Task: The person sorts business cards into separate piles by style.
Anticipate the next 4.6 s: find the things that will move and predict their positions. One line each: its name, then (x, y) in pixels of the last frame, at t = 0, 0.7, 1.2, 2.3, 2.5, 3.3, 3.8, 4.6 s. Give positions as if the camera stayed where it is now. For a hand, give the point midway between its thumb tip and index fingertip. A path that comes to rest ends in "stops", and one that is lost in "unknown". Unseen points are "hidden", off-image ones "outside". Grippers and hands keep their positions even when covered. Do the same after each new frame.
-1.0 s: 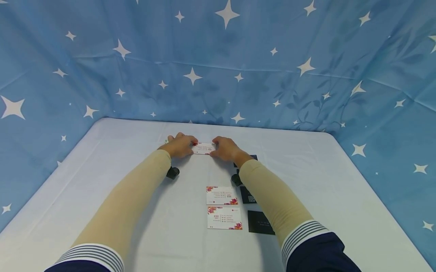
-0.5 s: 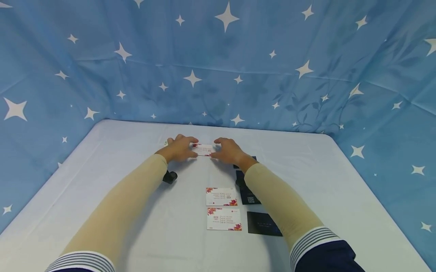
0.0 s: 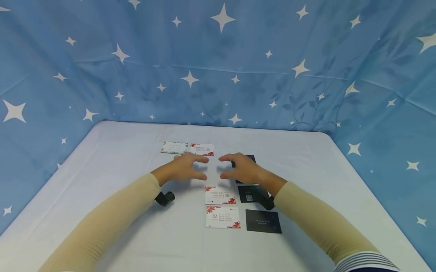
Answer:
white business card with red flowers: (220, 195) (219, 194) (214, 186) (206, 158) (204, 151) stops
left hand: (211, 169) (209, 198) (208, 188) (200, 158) (198, 151) (195, 148) stops
right hand: (222, 168) (232, 197) (227, 186) (218, 158) (215, 151) (213, 149) stops

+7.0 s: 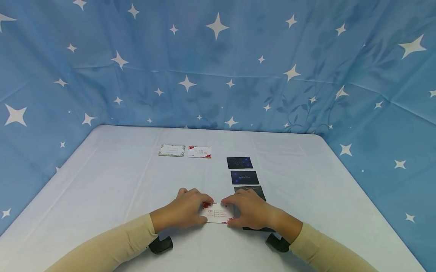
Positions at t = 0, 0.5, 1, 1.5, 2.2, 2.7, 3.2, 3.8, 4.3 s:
white business card with red flowers: (217, 213) (215, 200) (208, 167) (202, 152) stops
left hand: (213, 213) (210, 201) (204, 167) (199, 152) (197, 151) (195, 151) (195, 150) (218, 148) (232, 158)
right hand: (227, 214) (225, 202) (218, 168) (211, 153) (210, 152) (209, 152) (208, 151) (227, 147) (249, 159)

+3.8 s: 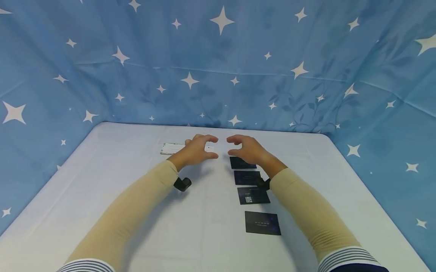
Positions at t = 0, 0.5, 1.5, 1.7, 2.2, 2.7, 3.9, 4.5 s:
dark blue business card: (243, 163) (243, 163) (244, 161) (240, 157) (230, 151) stops
left hand: (221, 148) (235, 158) (237, 159) (234, 156) (224, 151) (223, 151) (242, 177) (239, 169)
right hand: (230, 146) (253, 159) (253, 160) (251, 158) (241, 151) (241, 151) (257, 176) (256, 169)

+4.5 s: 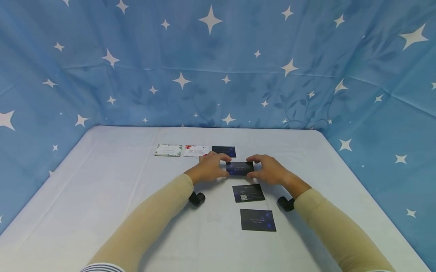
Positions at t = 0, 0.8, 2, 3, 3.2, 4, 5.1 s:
dark blue business card: (240, 168) (225, 151) (223, 152) (224, 152) (224, 152) (224, 152) hidden
dark business card with QR code: (249, 193) (249, 193) (249, 193) (249, 193) (248, 194) (238, 185) (226, 154)
left hand: (233, 167) (220, 150) (218, 150) (241, 190) (239, 198) (232, 185) (221, 154)
right hand: (250, 167) (235, 149) (234, 150) (253, 182) (255, 192) (248, 184) (237, 154)

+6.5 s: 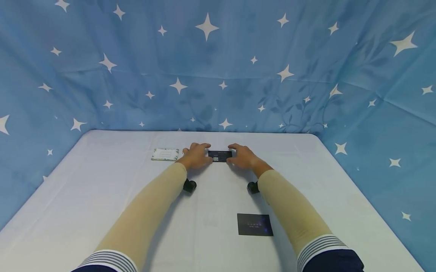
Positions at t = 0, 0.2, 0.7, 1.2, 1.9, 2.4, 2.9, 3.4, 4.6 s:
dark blue business card: (255, 224) (255, 224) (255, 224) (255, 225) (239, 208) (240, 205) (235, 190) (225, 162) (220, 156)
left hand: (215, 152) (218, 152) (233, 183) (235, 202) (233, 208) (232, 204) (227, 191) (219, 163) (215, 155)
right hand: (231, 152) (232, 154) (244, 183) (256, 222) (243, 210) (244, 207) (247, 191) (236, 162) (231, 154)

